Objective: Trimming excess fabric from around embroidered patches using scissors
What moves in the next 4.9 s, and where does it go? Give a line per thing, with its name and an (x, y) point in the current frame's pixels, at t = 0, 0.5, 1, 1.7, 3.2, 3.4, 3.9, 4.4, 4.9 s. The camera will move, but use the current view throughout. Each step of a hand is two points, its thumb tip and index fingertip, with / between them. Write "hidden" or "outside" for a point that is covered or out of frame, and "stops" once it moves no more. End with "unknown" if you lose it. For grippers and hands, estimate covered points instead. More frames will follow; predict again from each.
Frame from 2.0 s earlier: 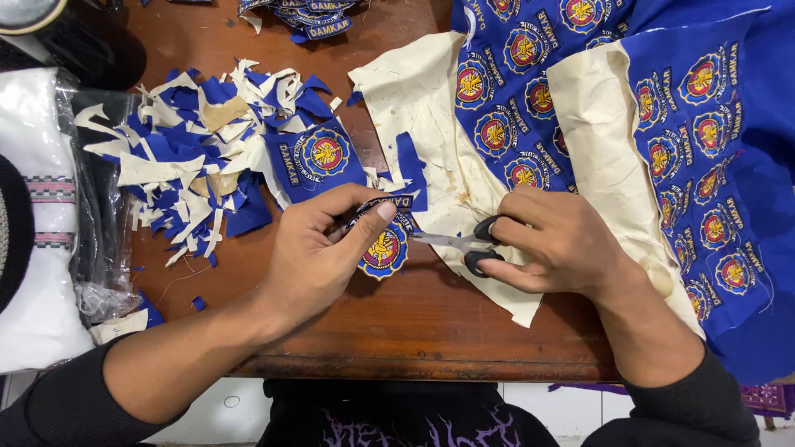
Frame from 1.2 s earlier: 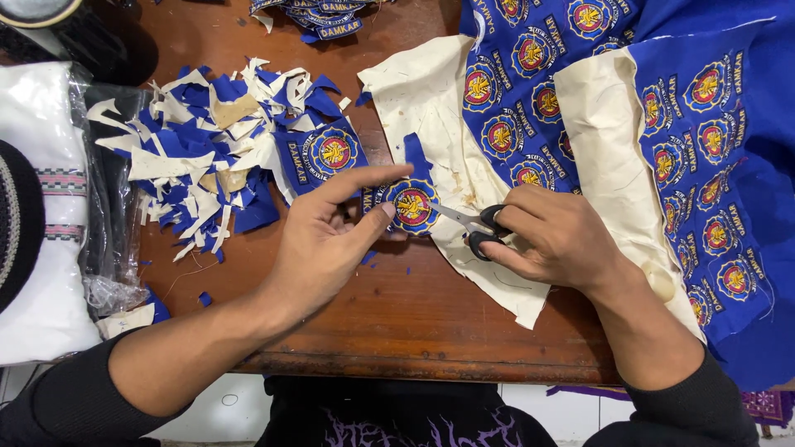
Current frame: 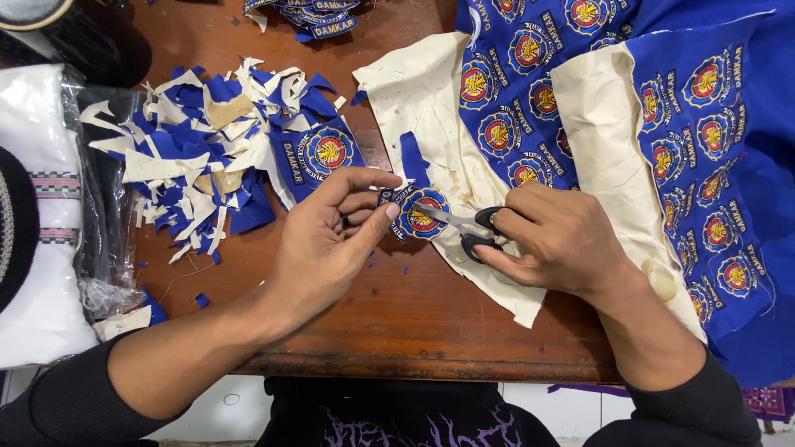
cut-out embroidered DAMKAR patch: (419, 214) (417, 220) (416, 225) (415, 232) (413, 231) (413, 230) (411, 235) (416, 232) (411, 222)
left hand: (395, 210)/(398, 186) (396, 211)/(402, 195) (394, 210)/(402, 196) (396, 212)/(404, 201) (396, 213)/(407, 201) (396, 215)/(407, 203) (396, 211)/(404, 200) (400, 214)/(410, 199) (395, 207)/(395, 190)
right hand: (472, 240)/(511, 234) (473, 234)/(520, 232) (473, 238)/(522, 233) (473, 234)/(520, 232) (473, 239)/(515, 232) (475, 237)/(514, 231) (466, 240)/(502, 229) (470, 258)/(512, 257) (469, 236)/(515, 237)

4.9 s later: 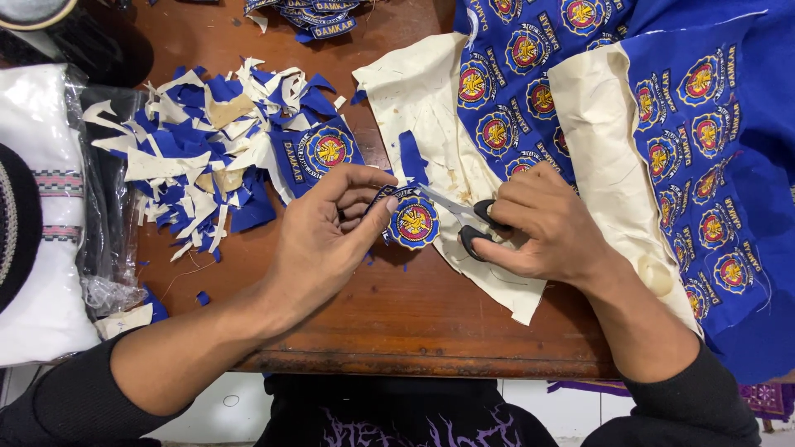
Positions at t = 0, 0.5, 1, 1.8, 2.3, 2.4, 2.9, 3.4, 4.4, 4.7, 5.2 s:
black-handled scissors: (465, 215) (459, 229) (459, 230) (456, 255) (499, 195) (485, 221) (466, 214) (466, 209) (483, 197) (482, 209) (476, 217)
cut-out embroidered DAMKAR patch: (410, 219) (410, 229) (410, 233) (407, 222) (414, 220) (406, 235) (434, 240) (447, 257) (399, 185) (399, 192) (417, 223)
left hand: (393, 204)/(393, 187) (396, 206)/(398, 193) (400, 210)/(400, 193) (393, 201)/(401, 180) (411, 222)/(406, 192) (402, 205)/(409, 194) (414, 224)/(423, 215) (447, 260)/(441, 245) (415, 189)/(413, 161) (415, 186)/(415, 190) (432, 229)/(435, 179)
right hand: (467, 233)/(512, 233) (468, 247)/(508, 237) (468, 247)/(510, 232) (468, 267)/(503, 246) (481, 215)/(472, 207) (465, 233)/(456, 212) (460, 246)/(467, 242) (468, 241)/(473, 241) (480, 220)/(521, 215) (475, 226)/(519, 228) (475, 249)/(455, 220)

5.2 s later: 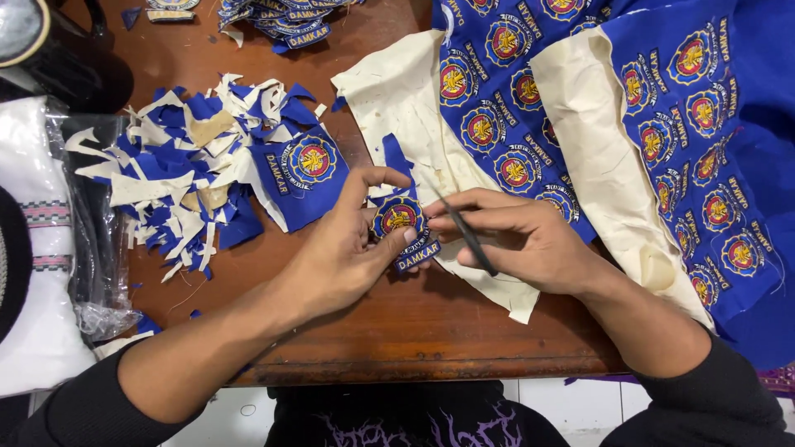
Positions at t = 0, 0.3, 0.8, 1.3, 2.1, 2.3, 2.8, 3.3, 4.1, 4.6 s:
black-handled scissors: (457, 221) (492, 176) (480, 197) (487, 181) (490, 191) (484, 193) (457, 188) (464, 180) (455, 198) (449, 205)
cut-out embroidered DAMKAR patch: (402, 228) (406, 228) (408, 219) (385, 193) (385, 193) (380, 187) (367, 250) (367, 250) (367, 250) (359, 251)
left hand: (415, 236)/(415, 183) (408, 235)/(403, 195) (413, 232)/(404, 195) (408, 218)/(407, 203) (389, 221)/(399, 192) (391, 209)/(391, 162) (380, 189)/(384, 180) (375, 283)/(388, 228) (385, 266)/(361, 178) (375, 273)/(368, 231)
right hand: (458, 254)/(436, 225) (484, 206)/(456, 198) (467, 211)/(448, 200) (466, 211)/(462, 204) (471, 199)/(500, 179) (469, 199)/(492, 175) (465, 214)/(460, 172) (466, 204)/(470, 169) (458, 223)/(460, 184) (461, 227)/(453, 192)

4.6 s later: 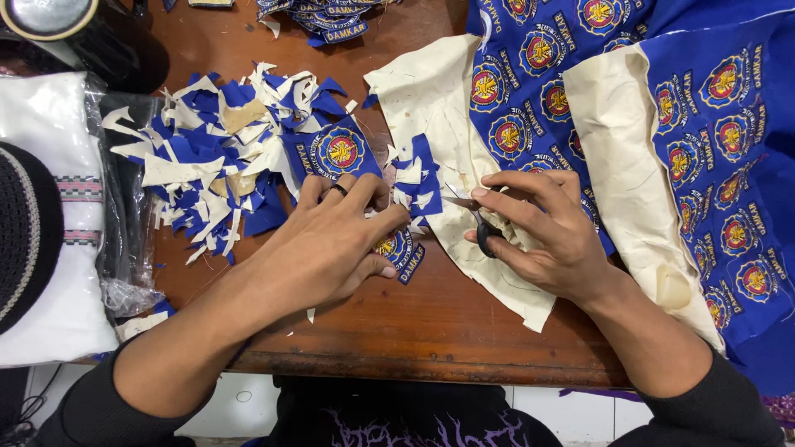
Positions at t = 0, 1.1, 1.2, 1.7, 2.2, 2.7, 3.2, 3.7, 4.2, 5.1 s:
black-handled scissors: (475, 209) (507, 212) (499, 215) (490, 202) (479, 207) (469, 221) (459, 229) (453, 290) (514, 214) (507, 206)
cut-out embroidered DAMKAR patch: (394, 248) (455, 237) (448, 245) (445, 215) (434, 193) (432, 193) (429, 181) (444, 200) (445, 216) (462, 242)
left hand: (394, 271)/(391, 229) (433, 261)/(450, 206) (444, 248)/(447, 236) (420, 219)/(422, 214) (404, 195)/(416, 194) (398, 197)/(416, 199) (401, 201)/(403, 196) (413, 219)/(400, 223) (412, 209)/(414, 208) (417, 222)/(432, 230)
right hand: (483, 231)/(481, 197) (478, 233)/(489, 203) (470, 239)/(481, 209) (481, 224)/(493, 188) (488, 219)/(478, 197) (482, 231)/(465, 215) (473, 234)/(458, 218) (448, 321)/(433, 238) (485, 232)/(511, 193) (481, 227)/(491, 206)

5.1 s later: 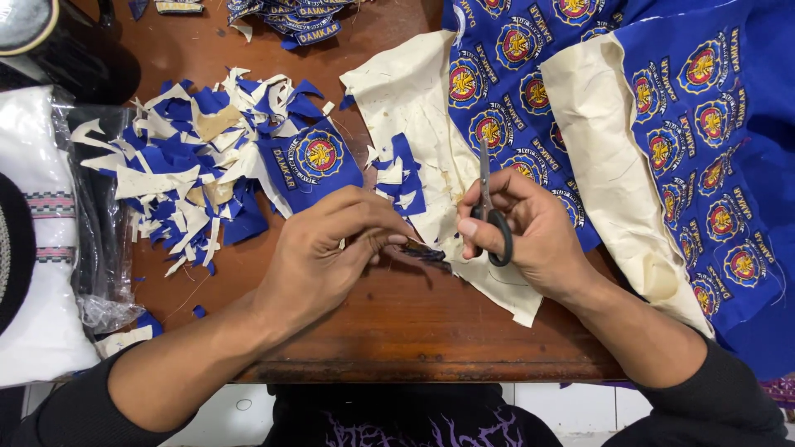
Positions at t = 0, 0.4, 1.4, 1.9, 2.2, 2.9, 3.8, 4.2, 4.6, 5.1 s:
black-handled scissors: (487, 205) (466, 224) (468, 244) (483, 230) (482, 229) (484, 227) (455, 270) (461, 267) (452, 272) (436, 255)
cut-out embroidered DAMKAR patch: (419, 250) (419, 225) (429, 252) (442, 227) (449, 230) (434, 217) (427, 253) (415, 259) (418, 268) (415, 262)
left hand: (393, 226)/(409, 233) (398, 227)/(398, 216) (430, 264)/(418, 266) (404, 235)/(410, 226) (429, 244)/(437, 236) (423, 226)/(415, 223) (443, 261)/(449, 253) (446, 269)/(451, 258) (450, 312)/(456, 219) (460, 299)/(469, 185)
right hand: (461, 227)/(471, 205) (445, 264)/(446, 214) (445, 267)/(456, 251) (455, 240)/(466, 227) (454, 247)/(464, 234) (456, 241)/(462, 223) (455, 255)/(442, 238) (455, 261)/(441, 250) (423, 281)/(432, 257) (445, 275)/(448, 229)

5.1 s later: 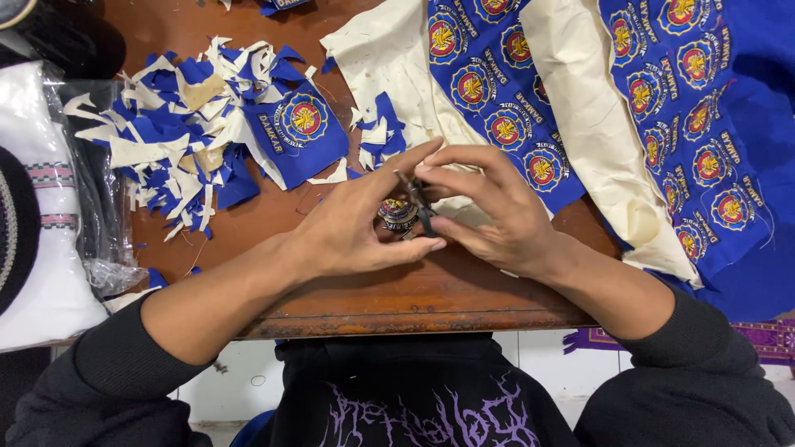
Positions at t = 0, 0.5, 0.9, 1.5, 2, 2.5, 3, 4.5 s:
black-handled scissors: (416, 201) (430, 162) (440, 164) (437, 154) (434, 155) (424, 161) (416, 169) (419, 158)
cut-out embroidered DAMKAR patch: (399, 212) (397, 203) (397, 203) (356, 137) (338, 115) (366, 143) (378, 153) (375, 140)
left hand: (442, 243)/(445, 129) (372, 156)/(368, 128) (393, 195)/(386, 175) (341, 123)/(338, 112) (344, 134)/(336, 89) (382, 177)/(373, 127) (390, 186)/(387, 127) (371, 158)/(363, 147)
right hand: (427, 222)/(425, 174) (441, 190)/(427, 147) (453, 185)/(433, 147) (452, 175)/(440, 140) (453, 173)/(433, 145) (446, 180)/(420, 157) (437, 179)/(414, 164) (446, 171)/(426, 151)

